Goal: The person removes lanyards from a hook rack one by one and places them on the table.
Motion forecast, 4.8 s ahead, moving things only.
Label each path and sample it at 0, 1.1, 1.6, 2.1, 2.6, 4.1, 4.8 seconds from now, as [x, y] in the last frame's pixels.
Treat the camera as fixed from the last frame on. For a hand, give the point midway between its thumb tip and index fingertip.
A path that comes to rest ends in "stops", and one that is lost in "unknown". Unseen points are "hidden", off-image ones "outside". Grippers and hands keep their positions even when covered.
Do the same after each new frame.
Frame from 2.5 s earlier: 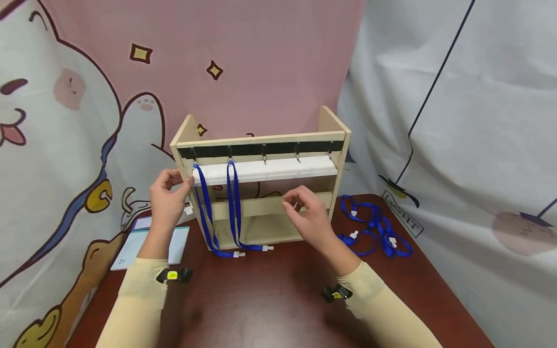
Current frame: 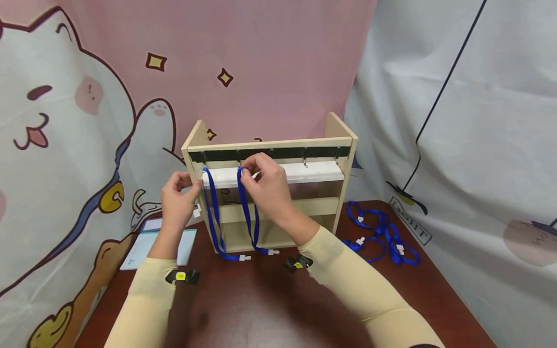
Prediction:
blue lanyard with white clip: [248, 215] [288, 205] [319, 205] [342, 199] [364, 199] [339, 230] [331, 258]
right hand: [250, 169] [302, 146] [338, 139] [364, 137] [393, 137] [355, 186] [353, 209]

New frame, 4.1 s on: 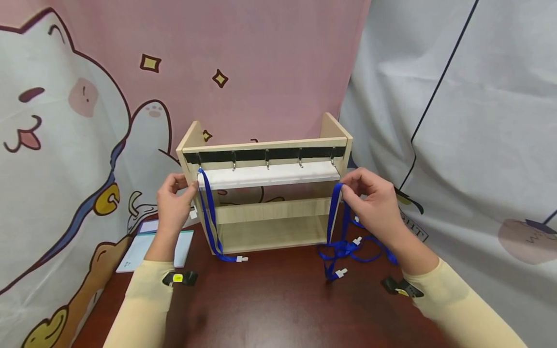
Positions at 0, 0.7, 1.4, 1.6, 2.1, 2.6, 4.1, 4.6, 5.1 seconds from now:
blue lanyard with white clip: [334, 230] [320, 254] [323, 264] [323, 265] [323, 267] [325, 269] [306, 277] stops
right hand: [350, 186] [349, 209] [348, 230] [346, 237] [341, 247] [336, 256] [321, 258] [285, 231] [221, 193]

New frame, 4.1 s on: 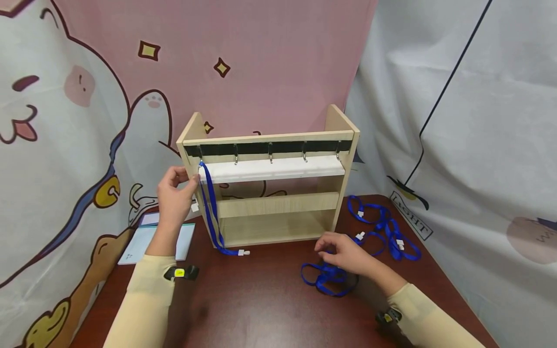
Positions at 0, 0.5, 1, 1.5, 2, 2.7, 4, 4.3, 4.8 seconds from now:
blue lanyard with white clip: [212, 214] [212, 214] [212, 214] [212, 214] [211, 215] [213, 211] [263, 202] [268, 207] [264, 226]
right hand: [324, 254] [288, 227] [222, 188] [208, 166] [207, 166] [209, 160] [268, 140] [277, 148] [269, 167]

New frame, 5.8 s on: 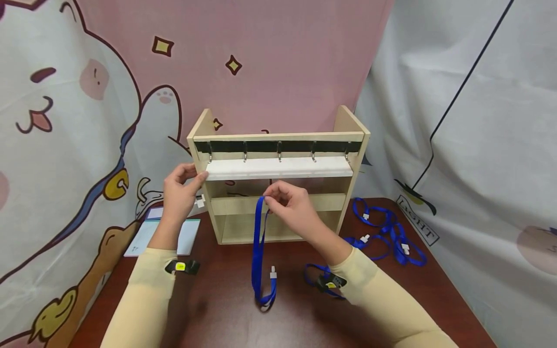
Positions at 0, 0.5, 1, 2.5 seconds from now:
blue lanyard with white clip: [259, 259] [258, 267] [259, 273] [259, 280]
right hand: [270, 199] [272, 214] [277, 234] [269, 276]

